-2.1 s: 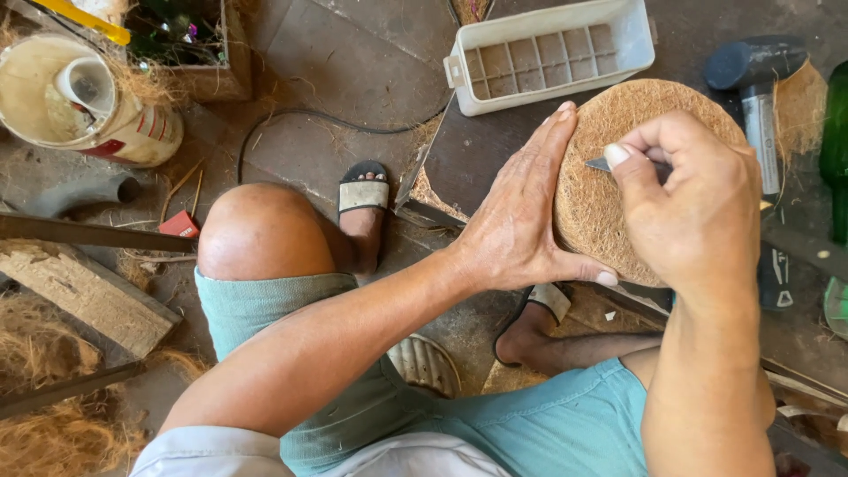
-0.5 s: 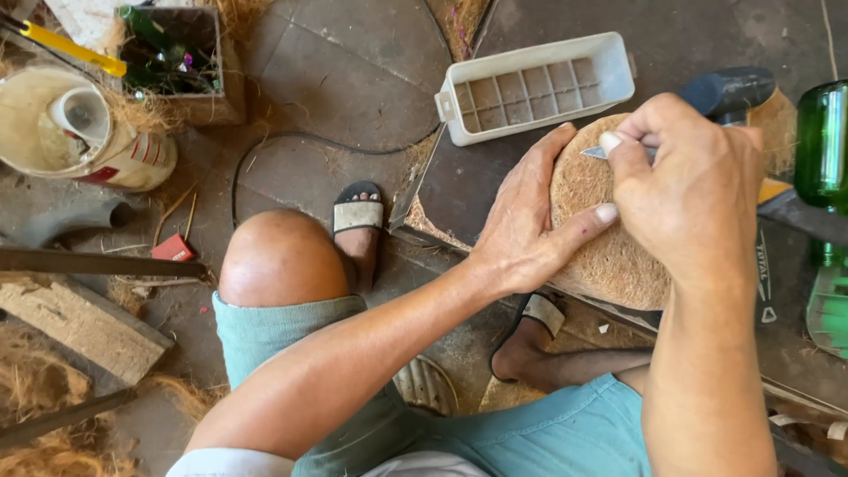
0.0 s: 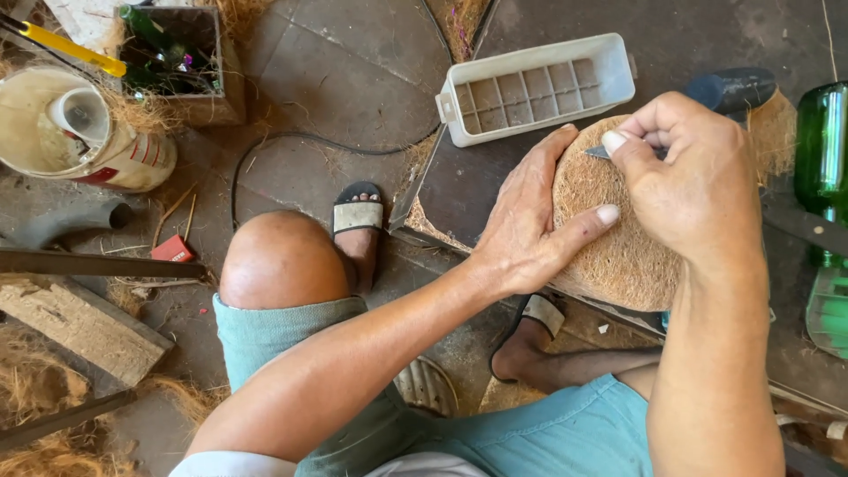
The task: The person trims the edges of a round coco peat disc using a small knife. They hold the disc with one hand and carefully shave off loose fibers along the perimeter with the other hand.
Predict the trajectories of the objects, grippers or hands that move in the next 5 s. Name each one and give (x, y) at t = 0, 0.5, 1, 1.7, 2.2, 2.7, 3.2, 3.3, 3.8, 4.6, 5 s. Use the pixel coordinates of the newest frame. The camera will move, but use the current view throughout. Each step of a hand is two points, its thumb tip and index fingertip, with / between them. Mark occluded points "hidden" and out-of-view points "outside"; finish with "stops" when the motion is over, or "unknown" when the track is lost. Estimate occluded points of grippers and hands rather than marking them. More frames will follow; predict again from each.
round coconut fiber disc: (629, 219) (631, 217) (636, 222) (641, 223) (646, 224) (658, 223) (653, 227) (657, 227) stops
small knife with dark handle: (656, 155) (686, 143) (669, 157) (710, 157) (750, 188) (731, 199) (768, 192) (774, 192) (770, 206) (786, 229) (778, 246)
left hand: (607, 213)/(572, 130) (606, 193)/(582, 127) (604, 206)/(581, 136) (625, 192)/(605, 118) (620, 148)/(612, 120) (612, 127)/(623, 127) (610, 147)/(614, 128) stops
right hand: (611, 136)/(617, 146) (645, 124)/(658, 137) (630, 137)/(634, 151) (668, 137)/(678, 152) (699, 170)/(713, 179) (680, 185)/(684, 192) (721, 171)/(726, 184) (728, 170)/(733, 183) (709, 187)/(714, 193) (721, 224)/(728, 217) (717, 246)/(722, 248)

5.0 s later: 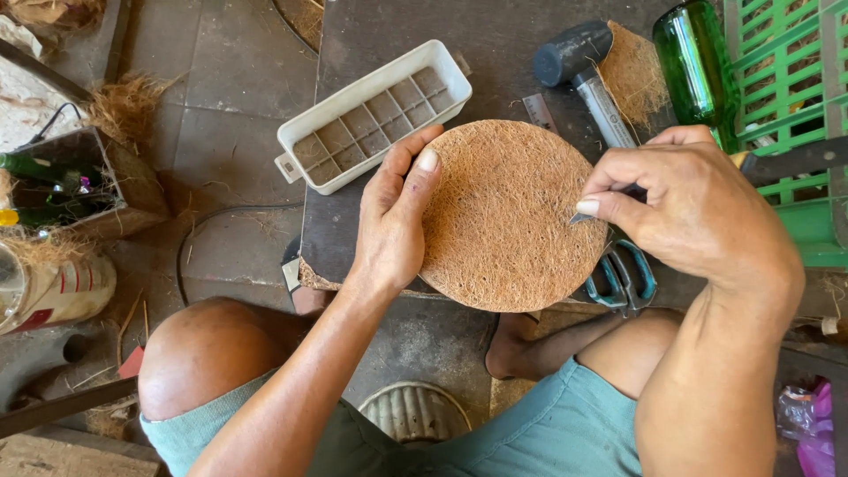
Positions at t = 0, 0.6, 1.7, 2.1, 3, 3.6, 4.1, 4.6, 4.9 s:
small knife with dark handle: (636, 193) (639, 199) (606, 231) (613, 220) (660, 204) (644, 207) (650, 187) (671, 127) (621, 118)
left hand: (431, 159)/(442, 132) (431, 160)/(442, 130) (429, 159)/(440, 130) (429, 160)/(439, 129) (430, 160)/(438, 128) (433, 162)/(441, 132) (443, 166)/(441, 132) (460, 176)/(441, 123) (467, 175)/(447, 128)
right hand: (584, 209)/(591, 210) (583, 212)/(592, 214) (558, 240)/(570, 249) (559, 237)/(570, 244) (609, 206)/(616, 206) (596, 216)/(606, 222) (599, 190)/(612, 193) (640, 93)/(641, 107) (591, 96)/(588, 80)

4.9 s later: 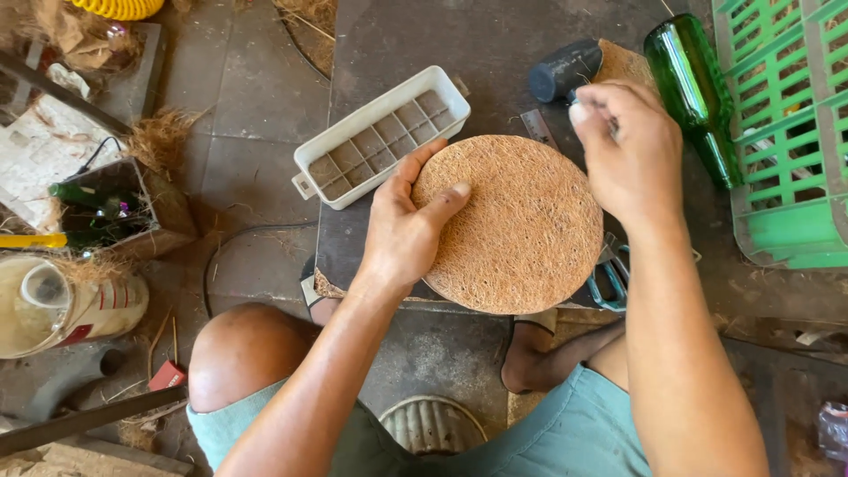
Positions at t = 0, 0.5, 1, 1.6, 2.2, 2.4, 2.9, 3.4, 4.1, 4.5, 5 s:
round coconut fiber disc: (509, 224) (506, 223) (505, 220) (504, 219) (487, 233) (471, 245) (478, 242) (487, 240) stops
small knife with dark handle: (615, 129) (622, 168) stops
left hand: (466, 186)/(448, 145) (462, 186)/(448, 145) (461, 183)/(447, 139) (473, 183)/(446, 140) (472, 182)/(473, 134) (431, 143)/(413, 98) (453, 206)/(431, 155) (478, 189)/(458, 137) (462, 192)/(438, 146) (472, 204)/(443, 147) (472, 201)/(444, 146)
right hand: (581, 109)/(577, 95) (523, 178)/(520, 132) (523, 172)/(519, 130) (509, 170)/(494, 130) (526, 198)/(524, 149) (522, 199)/(518, 158) (500, 198)/(507, 148) (514, 191)/(518, 142) (526, 218)/(535, 164) (513, 206)/(529, 145) (526, 198)/(539, 142)

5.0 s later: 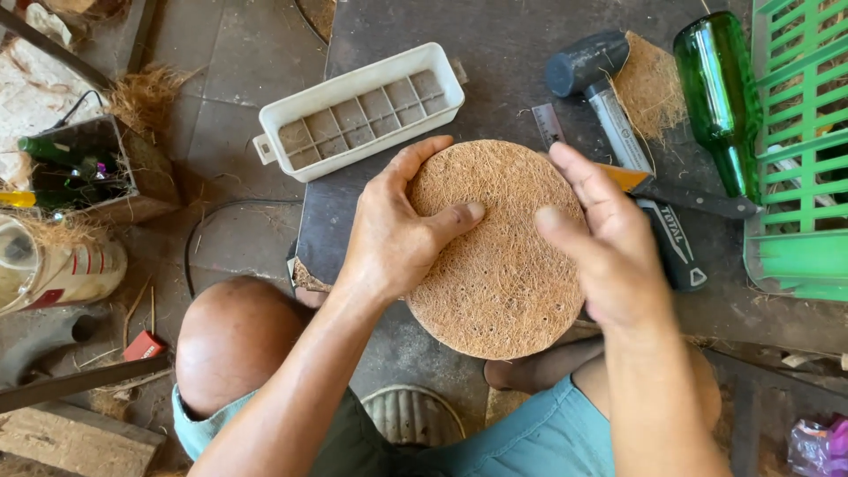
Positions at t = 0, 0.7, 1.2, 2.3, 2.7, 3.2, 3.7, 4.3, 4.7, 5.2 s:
round coconut fiber disc: (496, 249) (501, 245) (509, 249) stops
small knife with dark handle: (645, 183) (616, 140) (665, 216) (652, 213) (652, 200) (652, 201) (643, 185) stops
left hand: (480, 211)/(453, 144) (509, 250)/(482, 163) (517, 257)/(484, 178) (517, 253)/(489, 181) (518, 254)/(488, 181) (516, 254)/(489, 180) stops
right hand: (540, 214)/(558, 149) (647, 150)/(627, 139) (641, 193)/(660, 213) (634, 192)/(644, 207) (629, 176)/(659, 194) (632, 183)/(645, 194) (622, 162)/(654, 180) (628, 157)/(653, 185) (616, 160)/(643, 174) (620, 165)/(635, 189)

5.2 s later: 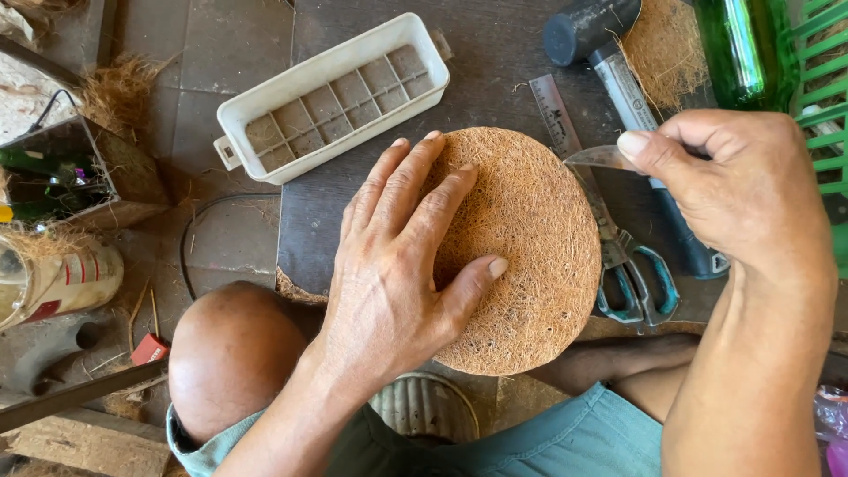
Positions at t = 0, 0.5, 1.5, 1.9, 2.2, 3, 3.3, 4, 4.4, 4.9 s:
round coconut fiber disc: (500, 250) (500, 252) (489, 255) (487, 254) (482, 253) (490, 258) stops
small knife with dark handle: (649, 156) (642, 158) (616, 131) (590, 134) (588, 118) (586, 112) (559, 114) (573, 114) (560, 113) (560, 112)
left hand: (501, 261)/(467, 173) (500, 261)/(469, 172) (448, 221)/(405, 146) (443, 219)/(402, 141) (441, 218)/(401, 142) (452, 219)/(428, 141) (464, 218)/(448, 139) stops
right hand: (627, 140)/(644, 167) (618, 139)/(650, 160) (619, 123)/(632, 159) (559, 118)/(593, 134) (558, 99)/(598, 117) (556, 102)/(589, 110) (527, 95)/(565, 111) (543, 105)/(567, 115) (531, 97)/(566, 108) (529, 97)/(565, 107)

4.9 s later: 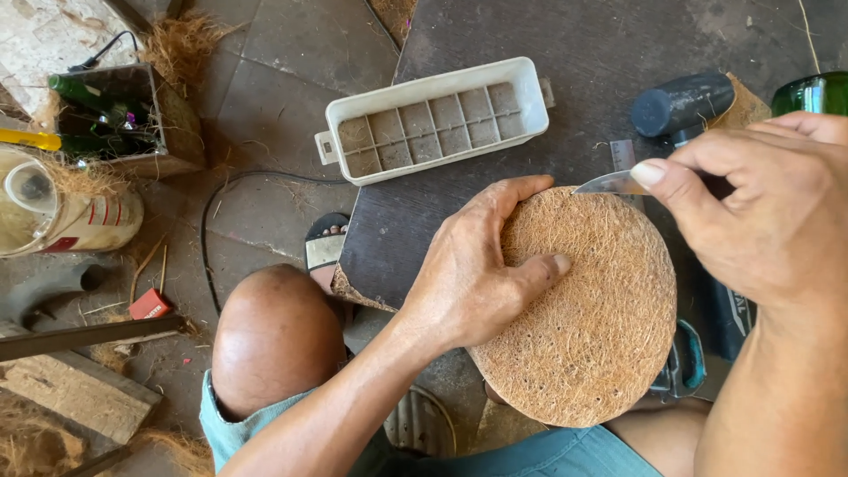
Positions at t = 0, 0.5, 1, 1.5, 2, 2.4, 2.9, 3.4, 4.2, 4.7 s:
small knife with dark handle: (659, 183) (644, 187) (631, 193) (627, 191) (630, 191) (629, 196) (614, 202) (606, 215) (602, 209) (616, 204)
left hand: (558, 263)/(547, 181) (561, 262)/(547, 180) (562, 263)/(547, 178) (562, 263)/(546, 180) (567, 264)/(527, 169) (555, 265)/(530, 183) (553, 267)/(533, 184) (490, 201)/(516, 178) (498, 207)/(516, 174) (497, 206)/(514, 174)
right hand: (634, 163)/(661, 178) (615, 178)/(637, 187) (600, 170)/(640, 193) (596, 172)/(633, 191) (603, 177)/(627, 191) (606, 171)/(638, 193) (589, 185)/(607, 201) (577, 192)/(618, 213) (571, 190)/(598, 208) (587, 182)/(611, 209)

